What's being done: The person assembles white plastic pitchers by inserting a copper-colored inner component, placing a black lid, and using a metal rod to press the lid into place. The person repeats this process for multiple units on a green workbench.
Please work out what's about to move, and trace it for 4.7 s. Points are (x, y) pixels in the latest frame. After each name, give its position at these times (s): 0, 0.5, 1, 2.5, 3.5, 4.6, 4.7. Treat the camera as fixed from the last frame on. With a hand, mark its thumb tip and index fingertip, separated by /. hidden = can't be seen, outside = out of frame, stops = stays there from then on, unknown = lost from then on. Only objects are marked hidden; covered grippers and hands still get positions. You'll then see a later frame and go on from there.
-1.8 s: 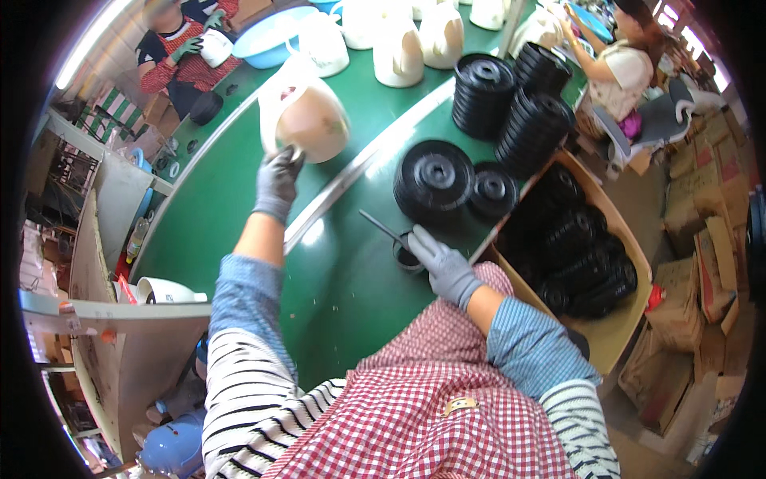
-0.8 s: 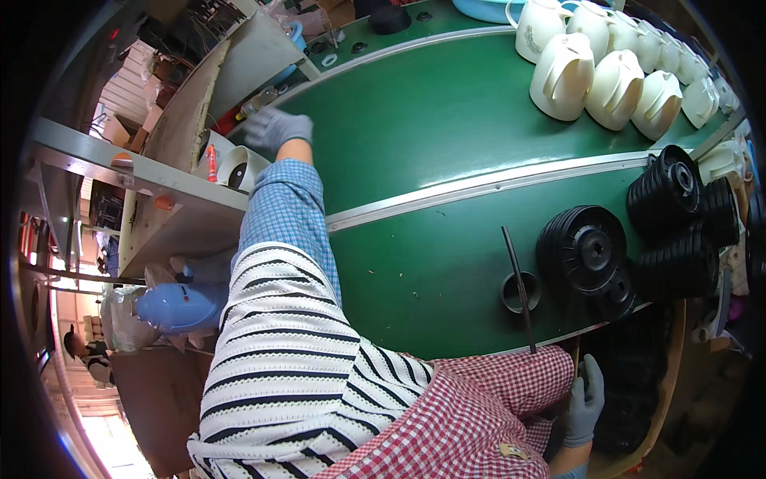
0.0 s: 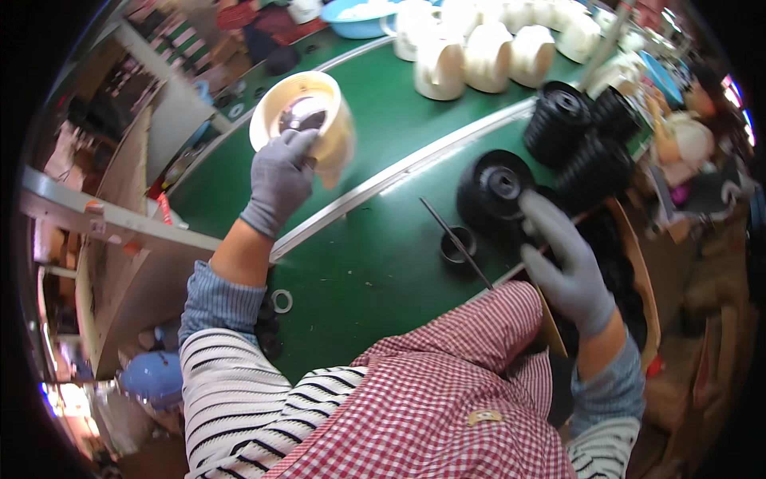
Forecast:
white plastic pitcher: (304, 122) (552, 298) (467, 327) (520, 332) (518, 366) (539, 400) (549, 397)
round black lid: (544, 212) (544, 212) (544, 212) (482, 415) (569, 420) (572, 444) (577, 439)
left hand: (306, 162)/(311, 141) (431, 270)/(443, 252) (469, 303)/(499, 285) (485, 290)/(496, 268) (509, 313)/(528, 325) (522, 337)/(546, 314) (525, 336)/(548, 313)
right hand: (530, 259)/(530, 209) (608, 309)/(597, 262) (519, 317)/(507, 269) (478, 438)/(490, 377) (525, 457)/(591, 401) (565, 440)/(618, 396) (576, 428)/(621, 384)

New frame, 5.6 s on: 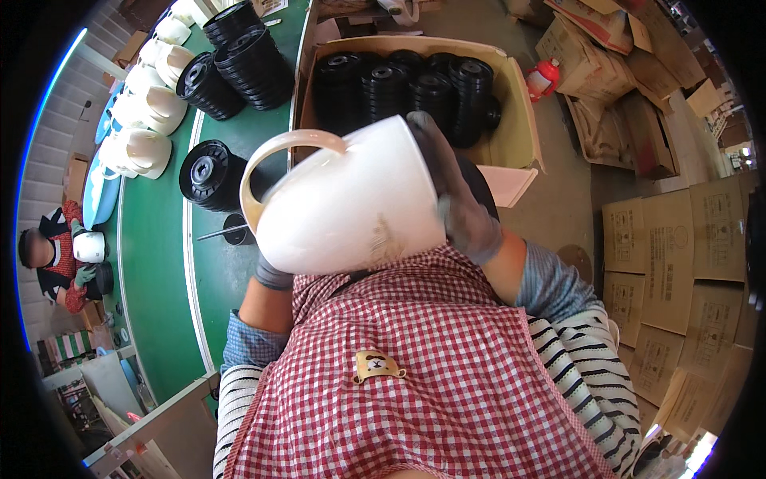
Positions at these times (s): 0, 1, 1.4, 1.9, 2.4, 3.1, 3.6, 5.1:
white plastic pitcher: (347, 201) (397, 224) (396, 229) (390, 217) (395, 206) (391, 228) (349, 201) (349, 201)
round black lid: (426, 168) hidden hidden hidden hidden (389, 204) (361, 187) (361, 187)
metal rod tool with ring socket: (236, 229) (236, 229) (236, 229) (236, 229) (236, 229) (236, 229) (261, 206) (364, 172)
left hand: (290, 201)/(303, 175) (376, 264)/(382, 218) (379, 262)/(377, 229) (349, 251)/(342, 178) (368, 209)/(363, 179) (305, 261)/(312, 244) (239, 220)/(239, 210) (444, 229)/(448, 201)
right hand: (432, 217)/(410, 124) (407, 259)/(403, 216) (404, 253)/(405, 229) (433, 222)/(427, 173) (400, 213)/(373, 156) (414, 198)/(405, 197) (384, 151)/(364, 114) (409, 88)/(341, 122)

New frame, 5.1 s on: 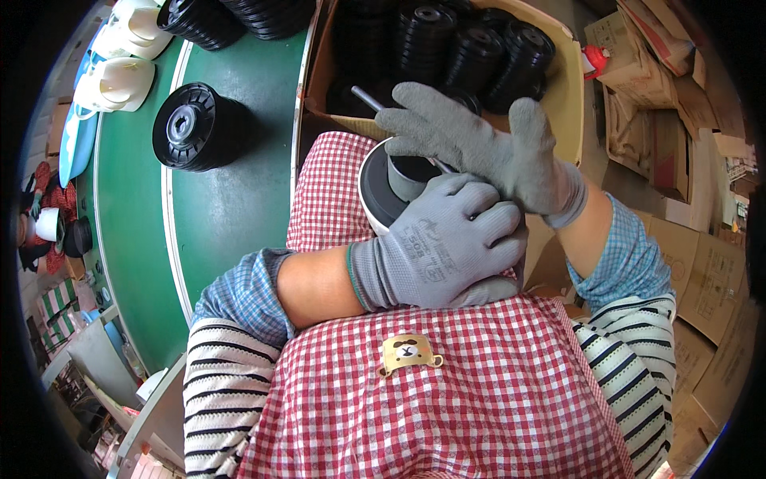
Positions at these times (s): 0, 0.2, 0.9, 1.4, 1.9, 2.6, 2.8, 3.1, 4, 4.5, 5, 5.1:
white plastic pitcher: (383, 204) (383, 204) (383, 204) (408, 199) (271, 226) (215, 243) (210, 248) (222, 269) (265, 261) (245, 253) (136, 227) (113, 186)
round black lid: (383, 186) (383, 186) (383, 186) (403, 159) hidden hidden hidden hidden (241, 223) hidden hidden hidden
metal rod tool with ring socket: (414, 165) (429, 160) (439, 169) (476, 71) (316, 112) (246, 165) stops
left hand: (503, 273)/(518, 243) (508, 257)/(518, 236) (370, 212)/(348, 218) (375, 259)/(401, 251) (257, 286)/(238, 273) (236, 286)/(224, 266) (210, 306)/(235, 278) (230, 308)/(241, 281) (286, 316)/(266, 272) (283, 307)/(270, 308) (130, 265)/(144, 252) (110, 213)/(120, 204)
right hand: (535, 95)/(397, 91) (407, 99)/(366, 110) (447, 146)/(471, 136) (511, 77)/(507, 85) (323, 109)/(353, 99) (187, 214)/(181, 179) (188, 210)/(186, 190) (227, 257)/(203, 255) (259, 287)/(224, 165) (214, 228)/(209, 187) (353, 138)/(344, 115) (385, 138)/(376, 116)

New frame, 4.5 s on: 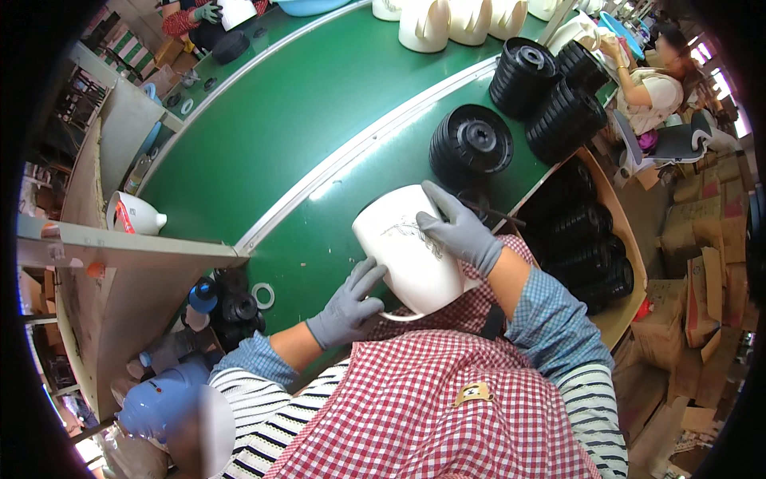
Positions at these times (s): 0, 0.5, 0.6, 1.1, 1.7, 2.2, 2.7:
white plastic pitcher: (409, 251) (353, 122) (364, 70) (384, 37) stops
white plastic pitcher: (136, 216) (136, 216) (136, 216) (136, 216) (137, 208) (172, 169) (233, 118)
left hand: (378, 312)/(377, 305) (309, 132)/(324, 142) (337, 79)/(344, 87) (347, 46)/(330, 48) (156, 200)/(133, 211) (185, 179)/(170, 173) (216, 122)/(220, 97)
right hand: (421, 214)/(430, 182) (541, 263)/(539, 243) (547, 277)/(546, 259) (556, 296)/(553, 283) (555, 297)/(554, 285) (549, 319)/(553, 305) (560, 268)/(564, 240)

